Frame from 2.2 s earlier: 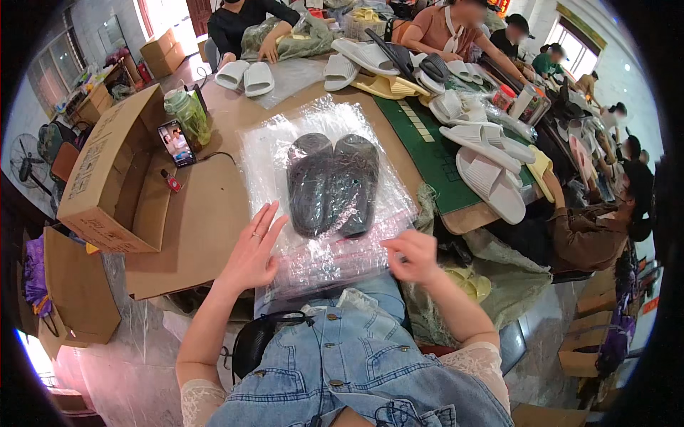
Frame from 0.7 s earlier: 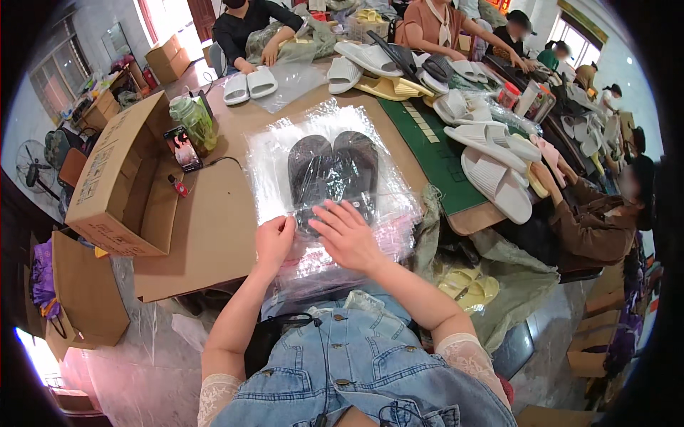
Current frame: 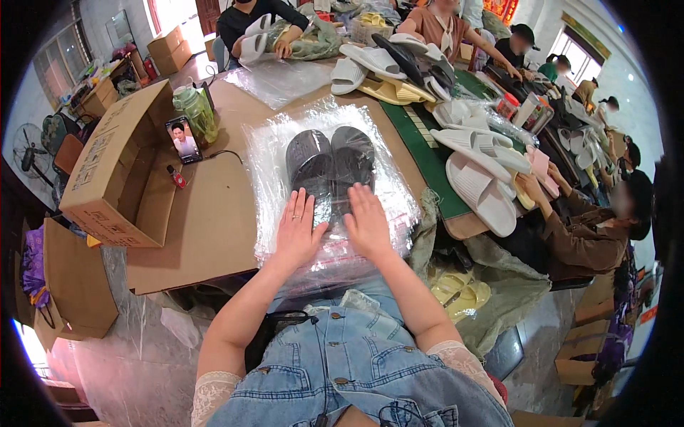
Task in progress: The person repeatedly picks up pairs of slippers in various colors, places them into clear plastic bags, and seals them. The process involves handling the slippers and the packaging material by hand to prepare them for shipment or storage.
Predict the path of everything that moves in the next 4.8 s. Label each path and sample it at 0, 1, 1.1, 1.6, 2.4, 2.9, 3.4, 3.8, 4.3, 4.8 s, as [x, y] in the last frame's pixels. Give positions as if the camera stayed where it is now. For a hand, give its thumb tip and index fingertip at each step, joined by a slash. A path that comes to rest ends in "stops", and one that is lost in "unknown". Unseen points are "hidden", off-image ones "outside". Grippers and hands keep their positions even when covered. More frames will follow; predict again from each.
black slippers in clear plastic bag: [330, 177] [322, 172] [324, 172] [342, 187] [365, 208] [459, 284] [486, 281] stops
pair of light grey slippers: [484, 184] [484, 184] [484, 184] [484, 184] [484, 184] [484, 184] [473, 170] [443, 164] stops
left hand: [324, 224]/[309, 197] [322, 228]/[300, 195] [324, 228]/[298, 194] [334, 238]/[292, 195] [322, 228]/[294, 197] [320, 231]/[312, 212] [318, 233]/[309, 211] [321, 234]/[311, 212] [319, 235]/[311, 212] [323, 242]/[312, 217]
right hand: [348, 216]/[355, 188] [321, 164]/[334, 163] [325, 163]/[336, 163] [352, 178]/[360, 178] [367, 200]/[375, 200] [481, 288]/[482, 284] [471, 213]/[478, 218] [434, 237]/[439, 242] [472, 131]/[483, 126] [452, 122]/[448, 117]

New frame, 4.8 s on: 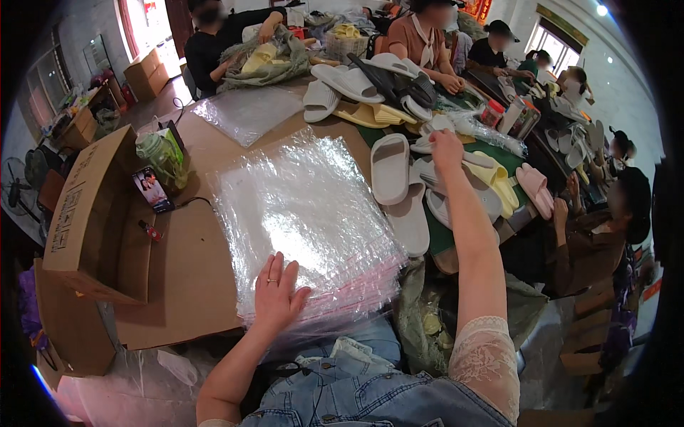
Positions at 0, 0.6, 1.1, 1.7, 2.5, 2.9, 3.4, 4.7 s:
pair of light grey slippers: [391, 168] [405, 164] [322, 226] [320, 236] [415, 265] [399, 280] [362, 330] [302, 226]
left hand: [307, 290]/[293, 265] [309, 288]/[295, 262] [311, 283]/[295, 258] [310, 284]/[295, 260] [308, 287]/[297, 258] [306, 289]/[305, 261] [295, 260]/[297, 245] [282, 279]/[287, 254]
right hand: [438, 143]/[433, 138] [400, 143]/[409, 142] [339, 204]/[340, 192] [301, 228]/[327, 215] [428, 253]/[428, 237] [411, 267]/[410, 248] [372, 316]/[362, 293] [298, 225]/[307, 206]

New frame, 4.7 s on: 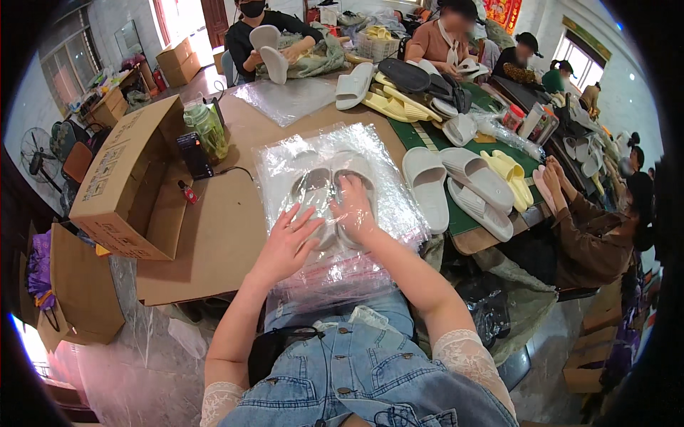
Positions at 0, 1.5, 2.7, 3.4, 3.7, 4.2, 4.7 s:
pair of light grey slippers: [333, 199] [338, 203] [328, 175] [332, 202] stops
clear plastic bag: [336, 203] [337, 202] [328, 176] [333, 196] stops
left hand: [313, 241]/[320, 218] [283, 262]/[290, 260] [257, 204]/[262, 202] [282, 237]/[283, 244] [287, 238]/[283, 248] [299, 241]/[287, 222] [335, 250]/[316, 224]
right hand: [331, 197]/[340, 180] [411, 229]/[406, 230] [387, 192]/[393, 193] [391, 223]/[398, 230] [386, 222]/[398, 206] [322, 261]/[320, 234] [342, 251]/[345, 224]

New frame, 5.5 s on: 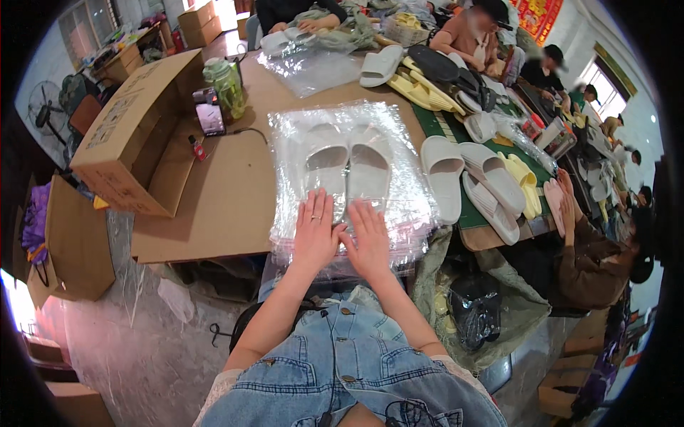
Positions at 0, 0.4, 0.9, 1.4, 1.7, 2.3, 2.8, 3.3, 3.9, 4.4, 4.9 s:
pair of light grey slippers: [347, 173] [347, 173] [347, 173] [347, 173] [346, 173] [343, 170] [342, 169] [401, 252] [458, 301] hidden hidden
clear plastic bag: [348, 171] [348, 170] [344, 171] [347, 171] [346, 170] [343, 165] [343, 165] [402, 253] [460, 302] hidden hidden
left hand: [341, 225]/[329, 197] [350, 226]/[335, 197] [339, 235]/[338, 201] [321, 231]/[332, 210] [318, 232]/[328, 210] [320, 229]/[314, 188] [318, 226]/[304, 182] [318, 224]/[315, 196] stops
right hand: [343, 233]/[353, 204] [377, 219]/[394, 196] [361, 225]/[372, 198] [367, 215]/[374, 198] [340, 165]/[360, 164] [343, 158]/[348, 162] [342, 157]/[351, 159] [413, 253]/[422, 252] [464, 291]/[468, 290] [413, 296]/[414, 296] [454, 207]/[453, 203]

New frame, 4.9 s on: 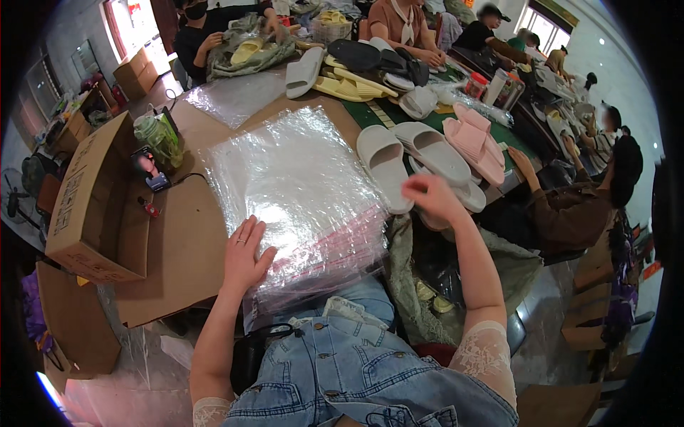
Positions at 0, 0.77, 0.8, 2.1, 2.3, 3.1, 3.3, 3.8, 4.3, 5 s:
pair of light grey slippers: [409, 161] [377, 111] [369, 115] [391, 226] [392, 228] [343, 255] [336, 243] [301, 239] [301, 223] [302, 193]
left hand: [273, 250]/[261, 225] [275, 252]/[264, 227] [274, 252]/[263, 226] [289, 252]/[277, 217] [283, 239]/[279, 217] [290, 230]/[296, 208] [293, 233]/[304, 210] [303, 240]/[318, 217] [297, 242]/[316, 225] [285, 252]/[285, 218]
right hand: [404, 194]/[404, 189] [385, 123]/[391, 116] [380, 123]/[386, 115] [406, 222]/[406, 222] [407, 223]/[406, 218] [349, 249]/[360, 247] [335, 231]/[348, 231] [308, 228]/[311, 223] [305, 211]/[314, 210] [302, 184]/[313, 181]

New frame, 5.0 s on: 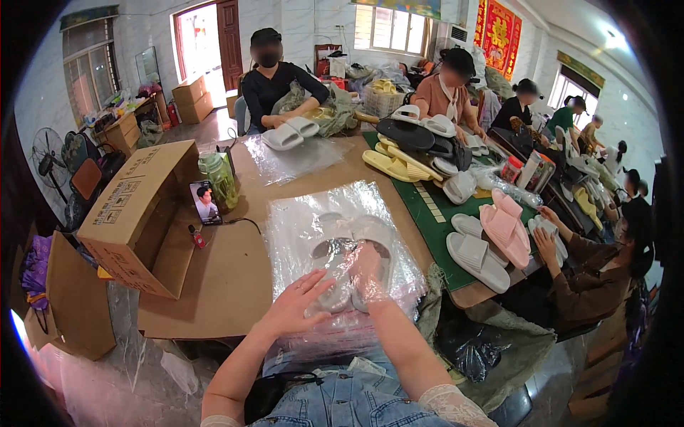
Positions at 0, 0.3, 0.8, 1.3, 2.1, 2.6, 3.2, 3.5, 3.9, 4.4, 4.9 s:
left hand: [327, 310]/[333, 281] [318, 322]/[324, 291] [296, 339]/[313, 306] [308, 333]/[323, 322] [298, 311]/[301, 310] [303, 286]/[299, 295] [305, 286]/[300, 283] [341, 305]/[336, 277] [341, 307]/[332, 278] [337, 307]/[331, 278] [345, 308]/[335, 279]
right hand: [347, 252]/[357, 250] [354, 284]/[366, 260] [428, 317]/[420, 307] [409, 325]/[400, 315] [410, 297]/[409, 300] [401, 284]/[405, 283] [326, 307]/[329, 281] [334, 307]/[331, 280] [363, 301]/[380, 271] [318, 315]/[326, 281] [373, 294]/[386, 271]

